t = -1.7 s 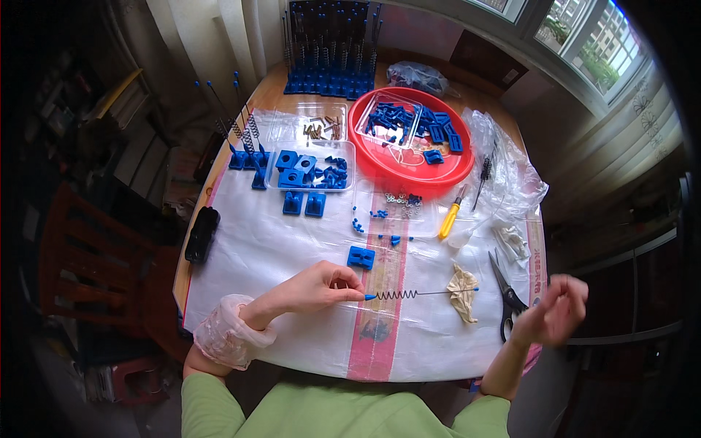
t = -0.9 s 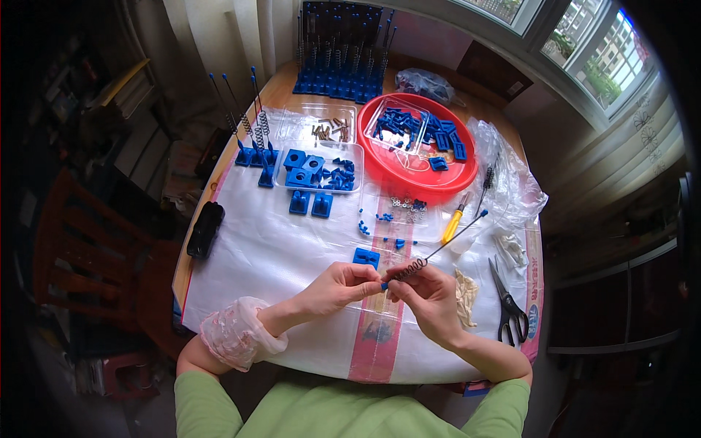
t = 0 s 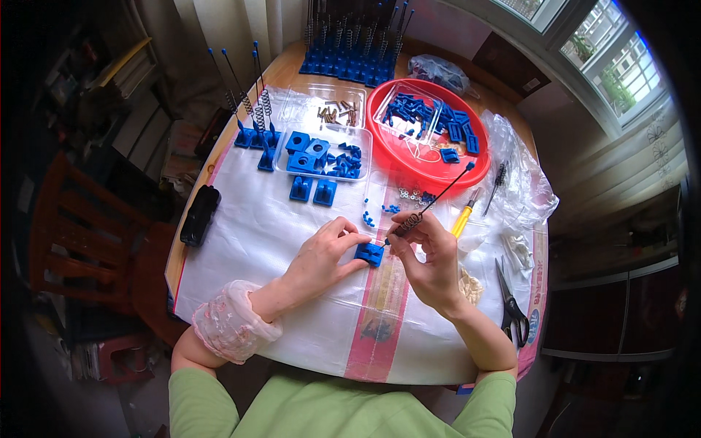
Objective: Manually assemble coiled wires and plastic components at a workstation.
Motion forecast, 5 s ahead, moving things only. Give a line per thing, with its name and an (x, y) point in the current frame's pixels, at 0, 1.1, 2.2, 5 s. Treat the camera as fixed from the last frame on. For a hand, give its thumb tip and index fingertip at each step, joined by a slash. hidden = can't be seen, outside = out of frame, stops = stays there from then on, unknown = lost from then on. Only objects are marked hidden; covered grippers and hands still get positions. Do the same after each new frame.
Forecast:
black coiled wire with blue tips: (419, 216) (411, 224) (401, 229) (406, 229)

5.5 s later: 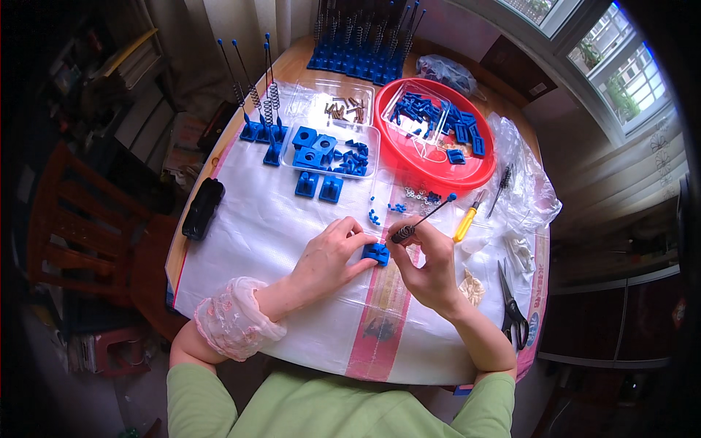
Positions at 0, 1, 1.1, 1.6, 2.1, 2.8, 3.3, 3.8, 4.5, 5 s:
black coiled wire with blue tips: (412, 228) (399, 234) (398, 233) stops

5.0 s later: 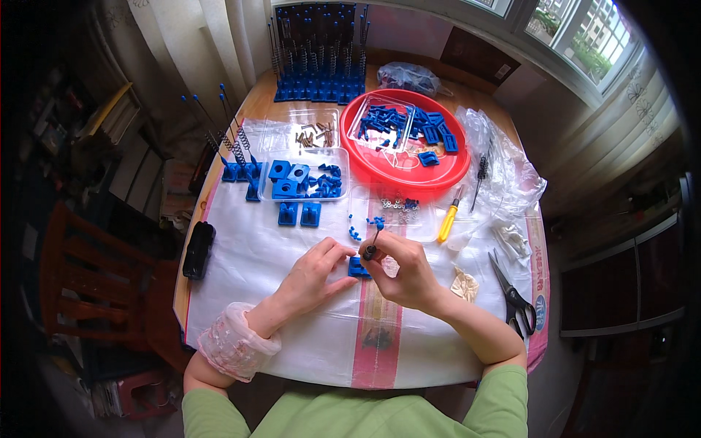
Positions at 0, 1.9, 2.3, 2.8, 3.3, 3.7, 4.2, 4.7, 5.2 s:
left hand: (353, 282)/(352, 256) (361, 246)/(365, 242) (365, 239)/(372, 239) (365, 240)/(371, 237) (369, 260)/(370, 234) (370, 260)/(373, 239) (371, 260)/(372, 240) (368, 260)/(369, 239) (369, 261)/(368, 245)
right hand: (369, 262)/(368, 252) (366, 261)/(367, 251) (368, 260)/(367, 249) (369, 260)/(368, 251) (370, 259)/(370, 250) (369, 259)/(370, 250) (409, 250)/(411, 222) (479, 249)/(483, 238) (458, 247)/(464, 235)

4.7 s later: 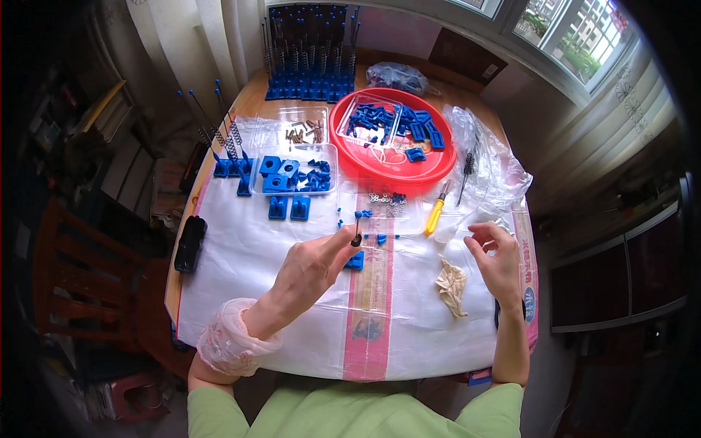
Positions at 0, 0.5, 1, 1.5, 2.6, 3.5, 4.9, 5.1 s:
small translucent white glue bottle: (446, 233) (447, 233) (471, 241) (479, 243) (450, 261) stops
right hand: (466, 240)/(469, 230) (444, 240)/(451, 228) (474, 242)/(465, 237) (489, 236)/(476, 238) (442, 255)/(444, 260) stops

